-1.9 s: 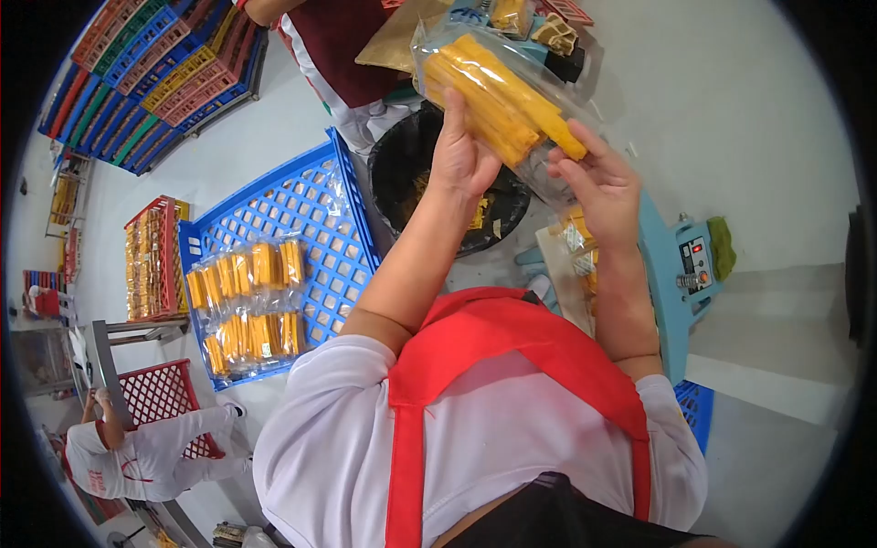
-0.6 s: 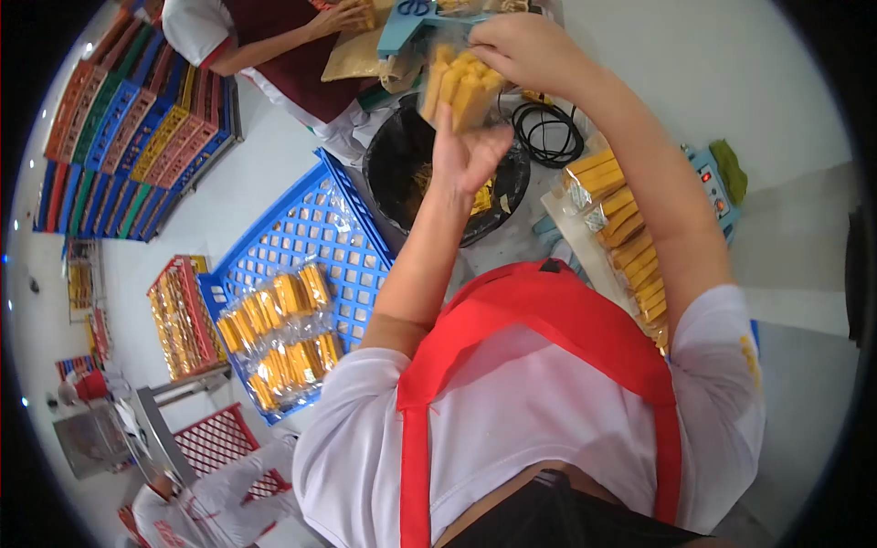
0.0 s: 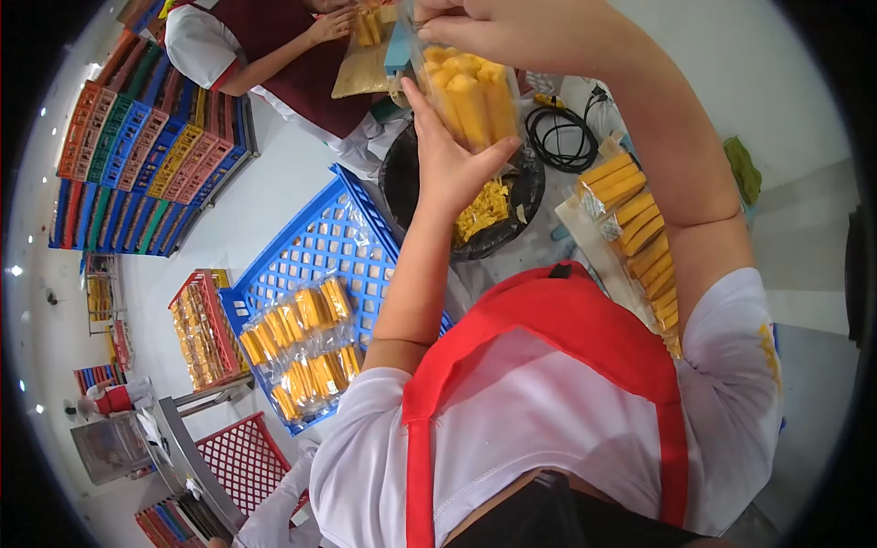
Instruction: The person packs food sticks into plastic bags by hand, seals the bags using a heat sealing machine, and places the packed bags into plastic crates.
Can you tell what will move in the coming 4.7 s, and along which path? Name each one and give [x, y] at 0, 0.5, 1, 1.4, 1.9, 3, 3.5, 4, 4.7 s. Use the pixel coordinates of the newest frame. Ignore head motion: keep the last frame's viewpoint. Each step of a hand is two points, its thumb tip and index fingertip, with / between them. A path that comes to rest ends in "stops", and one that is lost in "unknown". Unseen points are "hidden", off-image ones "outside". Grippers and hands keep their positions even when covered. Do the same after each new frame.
clear bag of yellow food sticks: [469, 93] [428, 84] [404, 111] [437, 83] [456, 110] [481, 96] [520, 149] [504, 74] [512, 123]
left hand: [501, 140]/[399, 85] [460, 118]/[418, 72] [371, 132]/[381, 86] [400, 94]/[387, 62] [410, 113]/[414, 74] [502, 115]/[417, 55] [545, 204]/[437, 93] [505, 116]/[433, 49] [446, 115]/[497, 95]
right hand: [450, 28]/[468, 33] outside [497, 94]/[442, 126] [507, 85]/[462, 91] [513, 100]/[463, 118] [547, 112]/[495, 128] [564, 115]/[510, 114] [585, 100]/[533, 79] [586, 84]/[554, 38]

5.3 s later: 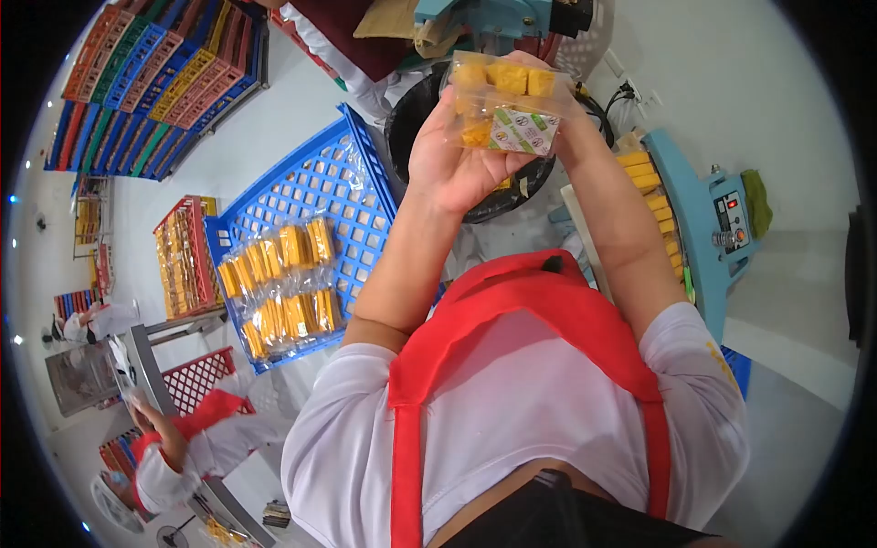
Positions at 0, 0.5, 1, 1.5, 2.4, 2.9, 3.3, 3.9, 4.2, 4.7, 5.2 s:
clear bag of yellow food sticks: [504, 103] [510, 114] [544, 102] [605, 73] [601, 54] [583, 50] [599, 16] [539, 110] [503, 65] [496, 52] [499, 42]
left hand: [448, 86]/[508, 74] [453, 96]/[511, 79] [491, 71]/[553, 71] [495, 44]/[525, 41] [523, 29]/[547, 32] [458, 83]/[445, 62] [467, 99]/[438, 71] [479, 80]/[543, 86] [467, 65]/[482, 39] [504, 57]/[432, 20] [504, 56]/[471, 13]
right hand: [515, 57]/[489, 70] [499, 81]/[464, 94] [588, 49]/[515, 56] [654, 51]/[597, 29] [643, 51]/[594, 31] [639, 49]/[599, 33] [622, 43]/[597, 20] [606, 64]/[541, 36] [569, 76]/[533, 56] [574, 65]/[541, 53] [543, 77]/[534, 50]

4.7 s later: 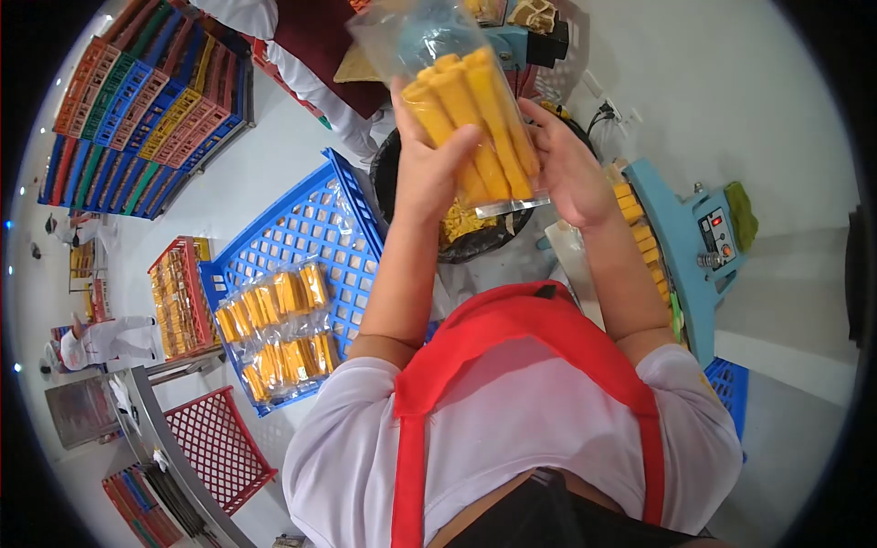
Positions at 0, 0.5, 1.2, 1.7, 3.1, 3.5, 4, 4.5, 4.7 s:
clear bag of yellow food sticks: [470, 126] [472, 113] [450, 172] [417, 202] [375, 301] [387, 300] stops
clear bag of yellow food sticks: [325, 352] [325, 352] [325, 352] [325, 352] [325, 352] [325, 352] [319, 357] [293, 254] [343, 173]
left hand: [478, 130]/[406, 83] [479, 125]/[444, 72] [411, 165]/[454, 145] [379, 198]/[413, 177] [365, 298]/[377, 296] [382, 294]/[389, 300] [296, 319]/[303, 323] [276, 252]/[273, 251] [300, 174]/[297, 168]
right hand: [549, 126]/[517, 111] [519, 140]/[510, 106] [437, 120]/[425, 137] [404, 150]/[391, 167] [379, 316]/[381, 320] [443, 298]/[443, 303] [458, 270]/[457, 273] [463, 242]/[460, 244] [471, 156]/[450, 176]

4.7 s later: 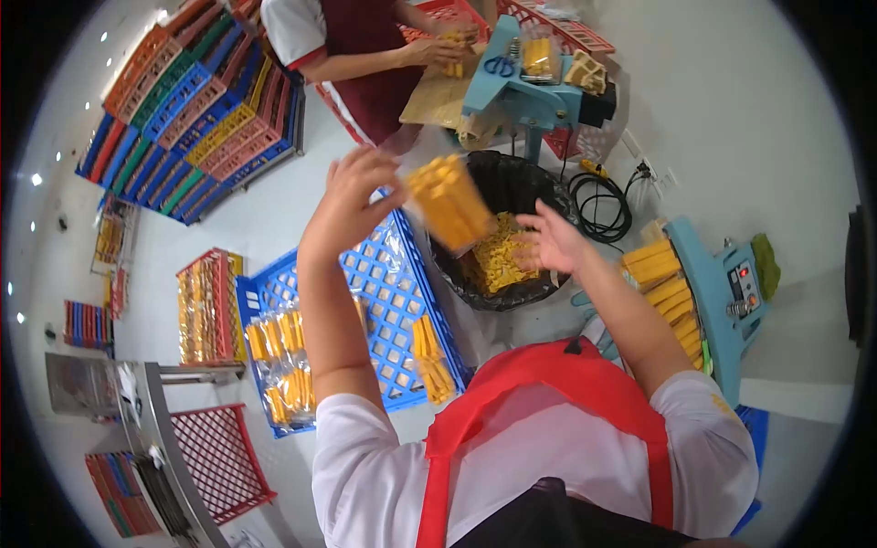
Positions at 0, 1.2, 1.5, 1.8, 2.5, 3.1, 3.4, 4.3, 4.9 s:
clear bag of yellow food sticks: [449, 203] [663, 145] [656, 160] [672, 151] [696, 191] [704, 179] [719, 191] [728, 222] [675, 192]
left hand: [393, 200]/[391, 193] [640, 174]/[604, 96] [645, 197]/[601, 114] [613, 138]/[594, 90] [677, 229]/[627, 120] [690, 230]/[624, 126] [704, 230]/[640, 128] [645, 152]/[648, 129] [595, 177]/[589, 134]
right hand: [538, 207]/[516, 224] [670, 172]/[635, 153] [672, 179]/[635, 163] [671, 174]/[628, 165] [681, 191]/[652, 172] [700, 194]/[677, 171] [720, 187]/[692, 156] [678, 233]/[671, 187] [775, 233]/[782, 205]

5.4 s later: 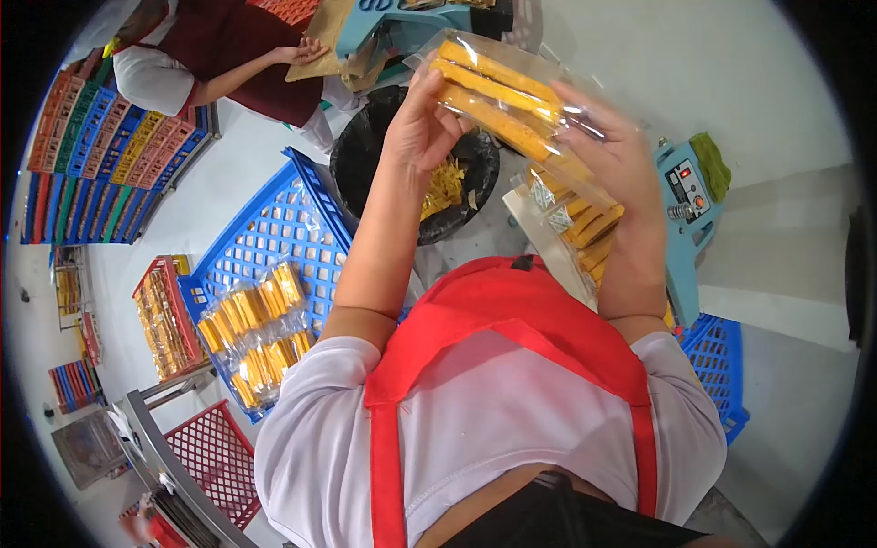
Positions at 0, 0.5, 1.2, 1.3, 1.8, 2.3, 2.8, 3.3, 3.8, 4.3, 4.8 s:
clear bag of yellow food sticks: [500, 96] [486, 97] [445, 86] [455, 88] [517, 140] [470, 87] [472, 65] [508, 99] [492, 61] [469, 105] [417, 120]
left hand: [432, 69]/[452, 53] [410, 62]/[438, 60] [382, 75]/[411, 62] [392, 79]/[422, 72] [515, 164]/[520, 109] [421, 97]/[455, 50] [499, 93]/[411, 25] [538, 178]/[423, 41] [447, 69]/[407, 12] [428, 96]/[491, 91] [385, 129]/[421, 109]
right hand: [564, 135]/[556, 92] [560, 146]/[555, 112] [543, 131]/[538, 94] [534, 123]/[523, 99] [520, 73]/[507, 66] [539, 101]/[471, 107] [567, 82]/[525, 61] [566, 93]/[496, 88] [560, 98]/[500, 76] [495, 11]/[454, 12] [418, 74]/[380, 96]

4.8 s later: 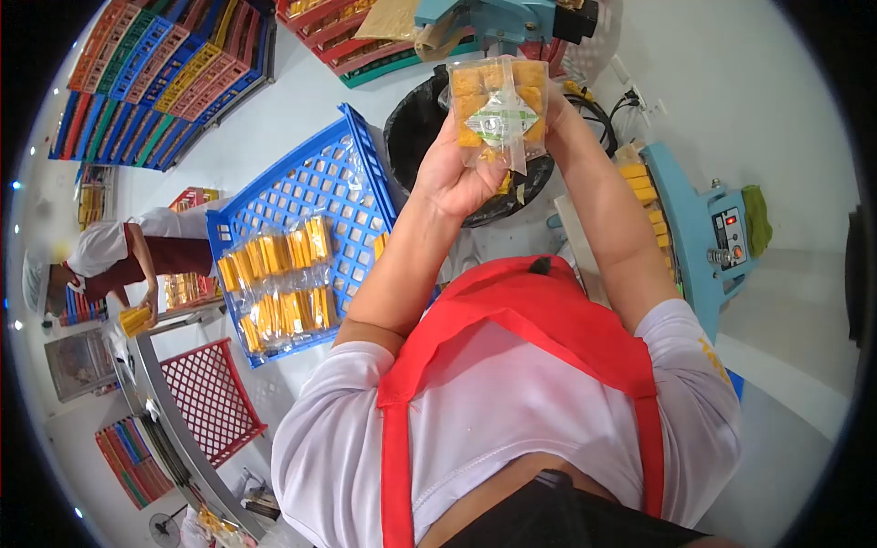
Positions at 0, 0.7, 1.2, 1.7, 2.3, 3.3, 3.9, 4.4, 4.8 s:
clear bag of yellow food sticks: [499, 107] [457, 87] [447, 91] [455, 140] [449, 118] [441, 132] [414, 97] [395, 129] [414, 151]
left hand: [464, 108]/[504, 96] [356, 77]/[320, 49] [399, 104]/[357, 83] [390, 125]/[447, 114] [458, 142]/[382, 91] [462, 183]/[349, 81] [392, 140]/[321, 75] [370, 128]/[394, 97] [384, 137]/[432, 119]
right hand: [509, 62]/[468, 73] [489, 89]/[455, 82] [485, 88]/[452, 85] [482, 83]/[437, 83] [472, 106]/[472, 50] [478, 84]/[424, 92] [502, 103]/[443, 84] [420, 128]/[400, 75] [370, 120]/[378, 131]

